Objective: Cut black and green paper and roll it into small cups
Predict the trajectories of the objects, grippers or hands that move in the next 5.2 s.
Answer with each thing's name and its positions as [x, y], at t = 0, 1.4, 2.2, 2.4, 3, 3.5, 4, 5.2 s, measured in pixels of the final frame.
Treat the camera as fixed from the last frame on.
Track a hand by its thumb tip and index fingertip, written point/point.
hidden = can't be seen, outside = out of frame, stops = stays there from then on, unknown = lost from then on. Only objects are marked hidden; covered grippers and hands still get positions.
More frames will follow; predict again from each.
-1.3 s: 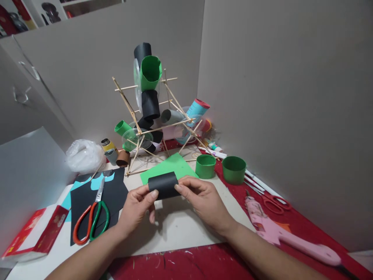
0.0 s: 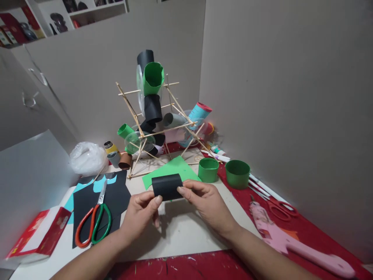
black paper tube: [167, 187] [165, 191] [163, 186] [174, 183] [213, 187] stops
tall green paper tube: [237, 173] [237, 173] [237, 173] [237, 173] [237, 173] [237, 173] hidden [228, 160]
left hand: [163, 195]/[165, 201] [162, 196]/[167, 197] [156, 190]/[159, 196] [157, 188]/[159, 184] [167, 200]/[170, 201] [169, 202]/[172, 205] [173, 206]/[176, 209] [174, 207]/[176, 212]
right hand: [178, 188]/[183, 199] [177, 190]/[181, 200] [174, 193]/[176, 196] [189, 183]/[189, 187] [214, 190]/[215, 193] [263, 167]/[256, 169] [220, 172]/[218, 175] [232, 152]/[235, 149]

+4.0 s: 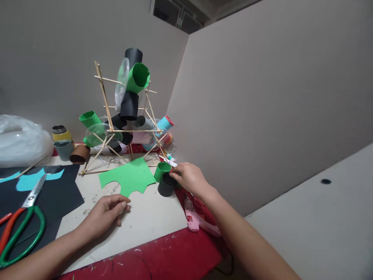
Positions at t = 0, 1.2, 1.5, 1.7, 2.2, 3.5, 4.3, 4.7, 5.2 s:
tall green paper tube: hidden [177, 166] [184, 157] [164, 192] [126, 246] [132, 226] [133, 227] [133, 230] [135, 225]
left hand: [131, 203]/[132, 206] [131, 204]/[131, 209] [130, 201]/[132, 205] [122, 198]/[129, 193] [130, 229]/[136, 218] [133, 217]/[134, 205] [133, 222]/[131, 216] [135, 219]/[131, 213] [136, 219]/[128, 215]
right hand: [172, 173]/[170, 176] [181, 159]/[183, 158] [194, 153]/[192, 162] [170, 180]/[175, 191] [134, 207]/[139, 218] [136, 214]/[137, 210] [133, 212]/[135, 210] [139, 220]/[135, 212] [141, 220]/[136, 214]

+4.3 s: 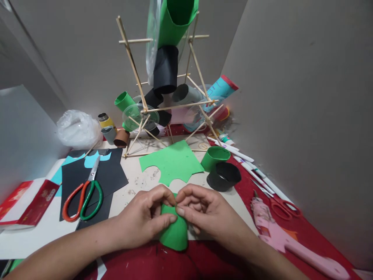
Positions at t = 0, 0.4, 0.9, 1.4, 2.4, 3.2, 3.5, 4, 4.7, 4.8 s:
tall green paper tube: [174, 229] [175, 234] [177, 227] [180, 222] [179, 217] [178, 210] [178, 211] [178, 217] [180, 226] [179, 223]
left hand: [175, 219]/[172, 211] [176, 219]/[171, 208] [178, 219]/[168, 209] [174, 216]/[173, 210] [173, 213]/[174, 206] [171, 217]/[180, 212] [173, 218]/[183, 215] [172, 216]/[178, 216] [176, 219]/[175, 227] [175, 218]/[177, 225]
right hand: [174, 210]/[177, 206] [182, 220]/[176, 208] [184, 219]/[178, 211] [185, 215]/[176, 211] [183, 210]/[178, 210] [187, 213]/[183, 203] [188, 214]/[184, 205] [185, 214]/[182, 218] [183, 216]/[181, 224] [183, 216]/[181, 224]

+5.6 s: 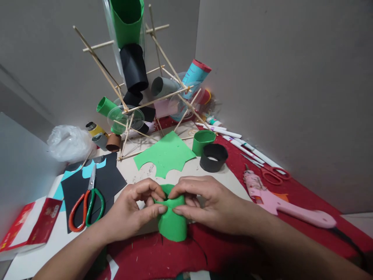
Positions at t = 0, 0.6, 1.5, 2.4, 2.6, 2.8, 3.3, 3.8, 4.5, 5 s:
tall green paper tube: [172, 217] [171, 209] [175, 219] [174, 217] [173, 217] [170, 209] [169, 216] stops
left hand: [169, 208]/[164, 204] [168, 208]/[169, 211] [166, 208]/[163, 205] [170, 208]/[166, 213] [170, 209]/[169, 214] [167, 205]/[167, 212] [165, 209]/[163, 212] [167, 206]/[163, 212] [167, 209]/[166, 210] [168, 210]/[167, 214]
right hand: [177, 208]/[172, 205] [175, 204]/[172, 210] [181, 201]/[170, 199] [174, 206]/[173, 213] [175, 206]/[173, 212] [175, 207]/[174, 213] [179, 209]/[171, 204] [177, 208]/[172, 203] [174, 207]/[173, 210] [175, 208]/[175, 214]

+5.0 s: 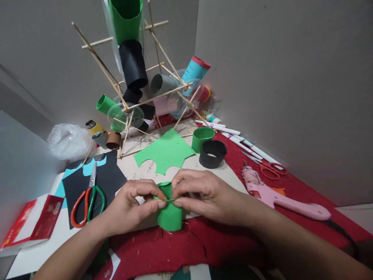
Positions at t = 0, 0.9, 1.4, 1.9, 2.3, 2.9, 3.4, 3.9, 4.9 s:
tall green paper tube: [169, 208] [172, 205] [171, 206] [171, 206] [168, 203] [166, 191] [168, 192] [167, 192] [169, 214]
left hand: [168, 204]/[167, 208] [166, 206]/[169, 196] [168, 203]/[166, 202] [168, 203]/[167, 205] [168, 203]/[164, 200] [166, 202]/[167, 203] [170, 205]/[172, 207] [171, 203]/[169, 211] [162, 207]/[157, 208]
right hand: [174, 202]/[174, 208] [180, 197]/[173, 201] [177, 202]/[173, 203] [174, 201]/[169, 203] [174, 198]/[166, 193] [170, 195]/[169, 190] [174, 195]/[173, 191] [175, 202]/[175, 209] [177, 210]/[164, 196]

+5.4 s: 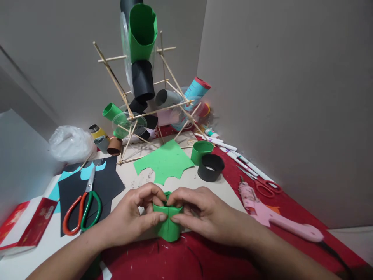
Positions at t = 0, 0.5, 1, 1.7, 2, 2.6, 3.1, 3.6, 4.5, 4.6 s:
left hand: [168, 214]/[165, 207] [165, 214]/[164, 211] [167, 218]/[166, 215] [170, 216]/[171, 218] [168, 212]/[166, 215] [171, 217]/[168, 222] [166, 209]/[166, 202] [168, 212]/[166, 216] [169, 214]/[173, 212] [169, 217]/[168, 219]
right hand: [175, 217]/[169, 212] [172, 213]/[168, 208] [174, 213]/[172, 208] [175, 211]/[174, 206] [177, 214]/[174, 214] [173, 215]/[175, 225] [176, 203]/[180, 213] [171, 212]/[171, 216] [172, 209]/[179, 221] [172, 208]/[176, 219]

